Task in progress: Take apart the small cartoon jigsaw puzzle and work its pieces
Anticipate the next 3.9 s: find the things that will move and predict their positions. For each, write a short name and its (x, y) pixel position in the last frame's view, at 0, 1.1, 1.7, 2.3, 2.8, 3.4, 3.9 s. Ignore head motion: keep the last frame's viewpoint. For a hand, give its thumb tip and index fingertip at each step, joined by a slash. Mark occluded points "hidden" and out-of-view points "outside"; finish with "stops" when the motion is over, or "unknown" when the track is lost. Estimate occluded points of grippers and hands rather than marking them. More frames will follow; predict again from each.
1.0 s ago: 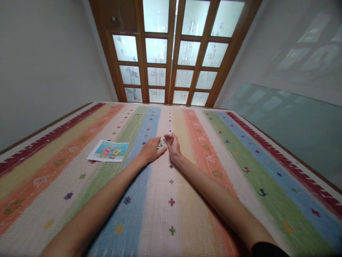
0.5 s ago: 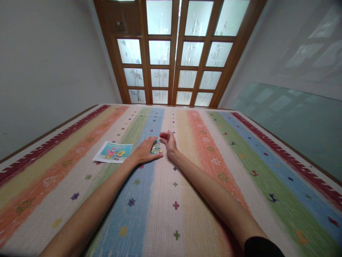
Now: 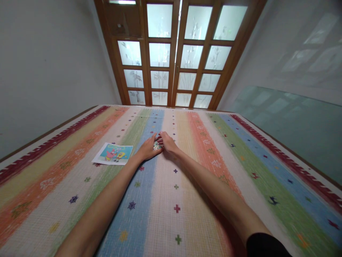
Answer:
pile of small jigsaw pieces: (157, 145) (149, 149) stops
cartoon picture sheet: (114, 153) (114, 153) (114, 153) (113, 155) (120, 175) (121, 178) (121, 179)
left hand: (163, 149)/(159, 134) (135, 129)/(146, 132) (119, 123)/(133, 126) (129, 148)/(120, 143) (137, 170)/(127, 160) (140, 165)/(129, 155) (140, 164)/(129, 154)

